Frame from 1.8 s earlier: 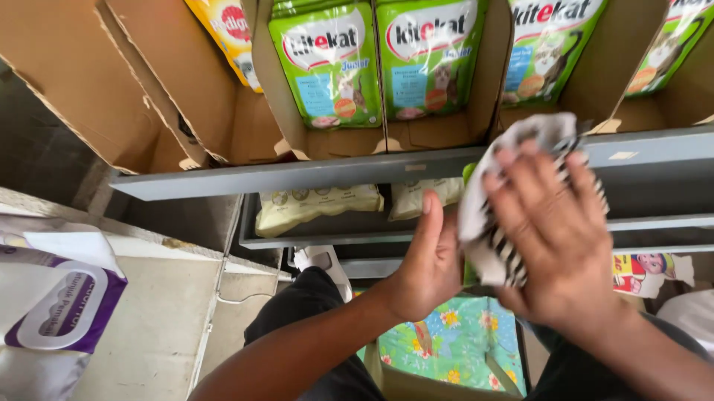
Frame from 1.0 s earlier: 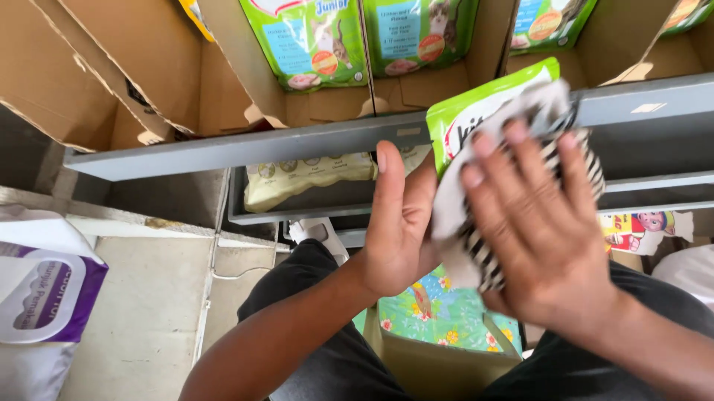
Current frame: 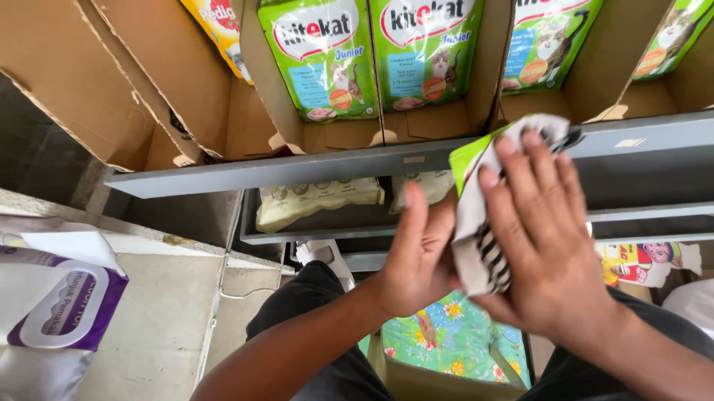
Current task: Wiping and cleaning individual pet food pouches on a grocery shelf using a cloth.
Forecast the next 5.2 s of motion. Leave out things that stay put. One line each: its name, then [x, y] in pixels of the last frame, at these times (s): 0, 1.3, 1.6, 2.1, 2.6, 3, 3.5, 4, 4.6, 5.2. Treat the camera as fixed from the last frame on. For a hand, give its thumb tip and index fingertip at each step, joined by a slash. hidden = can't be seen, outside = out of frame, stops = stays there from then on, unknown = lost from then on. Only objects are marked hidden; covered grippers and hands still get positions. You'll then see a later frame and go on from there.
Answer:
striped black-and-white cloth: [508, 200] hidden [491, 199] [517, 194] [516, 202] [529, 182] [511, 216] [521, 190] [481, 223] [483, 232]
green Kitekat pouch: [471, 173] [477, 165] [453, 160] [462, 174] [457, 178] [470, 193] [483, 156] [468, 173] [442, 145] [468, 159]
left hand: [410, 186]/[514, 167] [423, 179]/[469, 139] [413, 183]/[472, 160] [422, 187]/[494, 161] [421, 194]/[495, 178] [421, 184]/[504, 154] [427, 185]/[496, 164] [436, 184]/[490, 152] [399, 173]/[434, 138] [435, 193]/[468, 132]

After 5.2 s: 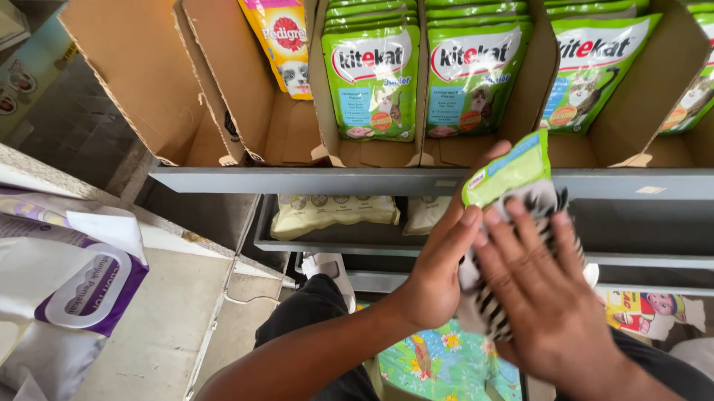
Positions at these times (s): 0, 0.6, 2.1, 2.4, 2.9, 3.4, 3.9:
striped black-and-white cloth: [513, 256] [496, 271] [540, 235] [585, 294] [572, 296] [552, 285] [585, 247]
green Kitekat pouch: [511, 184] [463, 162] hidden [584, 195] [534, 217] [555, 35] outside
left hand: [478, 212]/[511, 158] [415, 177]/[447, 145] [460, 218]/[544, 205] [534, 258]/[532, 146] [529, 211]/[514, 124] [543, 13]/outside outside
right hand: [490, 312]/[483, 228] [507, 309]/[483, 230] [497, 286]/[522, 199] [581, 258]/[584, 225] [567, 264]/[555, 247] [542, 272]/[532, 235] [562, 270]/[585, 173]

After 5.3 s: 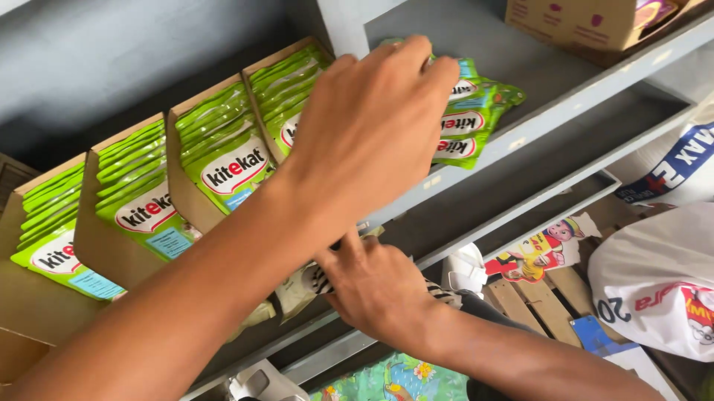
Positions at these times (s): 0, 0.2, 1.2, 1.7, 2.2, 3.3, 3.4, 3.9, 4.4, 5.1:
striped black-and-white cloth: [326, 276] [332, 284] [437, 289] [429, 294] [302, 288] [193, 294] [193, 272] [202, 321] [203, 284] [217, 285]
green Kitekat Junior pouch: hidden hidden [502, 88] [529, 55] [130, 128] [146, 276] [146, 282] [150, 267] [161, 287] [181, 281]
left hand: [412, 94]/[414, 94] [427, 72]/[440, 61] [506, 73]/[472, 74] [501, 67]/outside [12, 122]/[95, 86] [142, 284]/[206, 250] [98, 299]/[181, 235] [107, 301]/[187, 270] [107, 308]/[201, 246] [141, 292]/[211, 259]
right hand: [339, 289]/[317, 234] [349, 289]/[319, 228] [345, 277]/[348, 264] [343, 284]/[343, 274] [324, 302]/[289, 229] [189, 370]/[138, 300] [203, 343]/[145, 277] [196, 392]/[143, 321] [192, 362]/[157, 292] [215, 360]/[167, 291]

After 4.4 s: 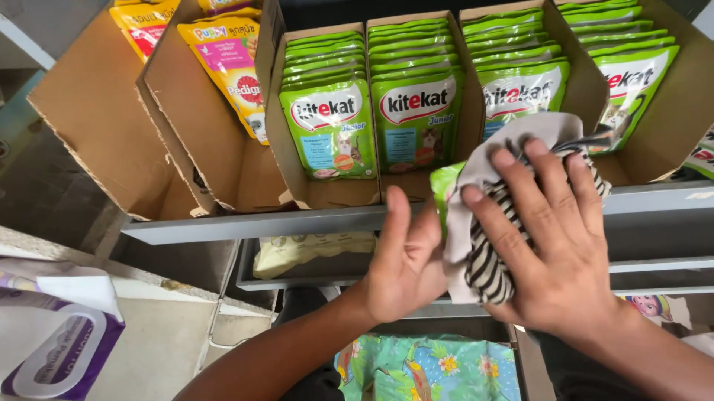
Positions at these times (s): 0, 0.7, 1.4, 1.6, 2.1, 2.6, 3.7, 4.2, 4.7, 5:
striped black-and-white cloth: [519, 206] [508, 213] [507, 214] [496, 249] [500, 221] [489, 251] [492, 248] [502, 238] [490, 257] [482, 252]
green Kitekat Junior pouch: [446, 192] [448, 195] [446, 198] [457, 180] [452, 211] [450, 188] hidden [447, 200] [456, 186] [447, 187]
left hand: [396, 190]/[495, 169] [402, 189]/[491, 185] [380, 184]/[495, 172] [394, 191]/[488, 191] [387, 189]/[498, 176] [392, 195]/[489, 198] [404, 197]/[485, 208] [382, 187]/[494, 182] [392, 190]/[486, 200] [384, 194]/[486, 197]
right hand: [457, 273]/[463, 195] [453, 280]/[458, 198] [461, 273]/[465, 188] [457, 292]/[444, 218] [461, 272]/[473, 188] [448, 299]/[447, 222] [458, 293]/[446, 223] [462, 286]/[465, 206] [453, 297]/[439, 235] [444, 296]/[444, 227]

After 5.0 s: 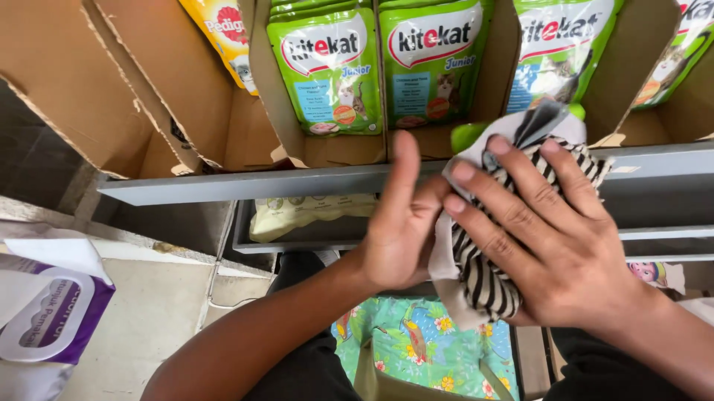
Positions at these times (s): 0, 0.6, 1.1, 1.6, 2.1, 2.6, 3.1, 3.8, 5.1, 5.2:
striped black-and-white cloth: [508, 212] [528, 194] [521, 201] [540, 194] [524, 206] [526, 188] [506, 210] [488, 226] [508, 205] [499, 207]
green Kitekat Junior pouch: [471, 136] [468, 150] [459, 187] [470, 158] [466, 156] [461, 154] [468, 143] [478, 125] [428, 117] [422, 112]
left hand: [395, 144]/[515, 149] [413, 127]/[526, 137] [413, 143]/[517, 160] [399, 136]/[530, 143] [416, 142]/[518, 152] [386, 132]/[521, 127] [410, 147]/[494, 156] [357, 130]/[480, 118] [382, 122]/[406, 100] [374, 120]/[400, 102]
right hand: [460, 260]/[465, 183] [472, 250]/[482, 158] [469, 252]/[469, 175] [477, 246]/[483, 161] [470, 256]/[463, 173] [469, 244]/[486, 147] [462, 272]/[449, 181] [452, 274]/[429, 200] [466, 260]/[438, 204] [464, 265]/[431, 206]

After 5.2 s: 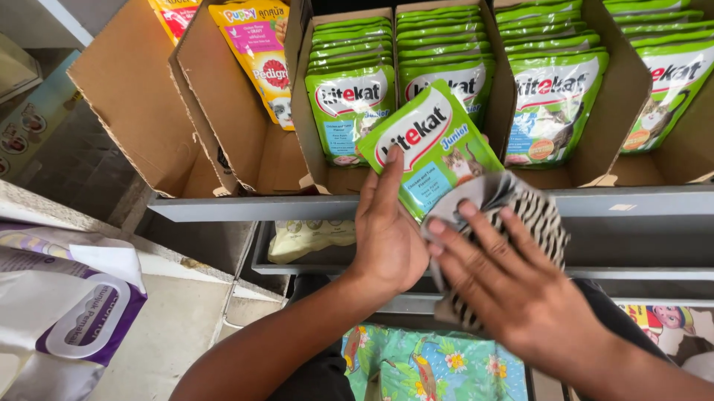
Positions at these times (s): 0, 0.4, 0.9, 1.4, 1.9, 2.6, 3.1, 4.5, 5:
striped black-and-white cloth: [500, 239] [508, 220] [538, 194] [570, 195] [531, 209] [531, 217] [519, 242] [502, 243] [537, 216]
green Kitekat Junior pouch: [432, 156] [421, 150] [427, 159] [437, 165] [463, 200] [478, 201] [472, 178] [459, 158] [454, 168]
left hand: [391, 161]/[414, 147] [380, 153]/[409, 134] [382, 153]/[412, 130] [393, 158]/[432, 138] [411, 176]/[508, 173] [405, 168]/[521, 167] [418, 178]/[512, 196] [417, 171]/[464, 150] [411, 167]/[464, 141]
right hand: [468, 291]/[438, 237] [476, 279]/[447, 224] [526, 252]/[525, 173] [559, 227]/[612, 149] [488, 283]/[510, 185] [481, 268]/[510, 186] [476, 300]/[470, 215] [478, 291]/[454, 223] [500, 258]/[477, 215]

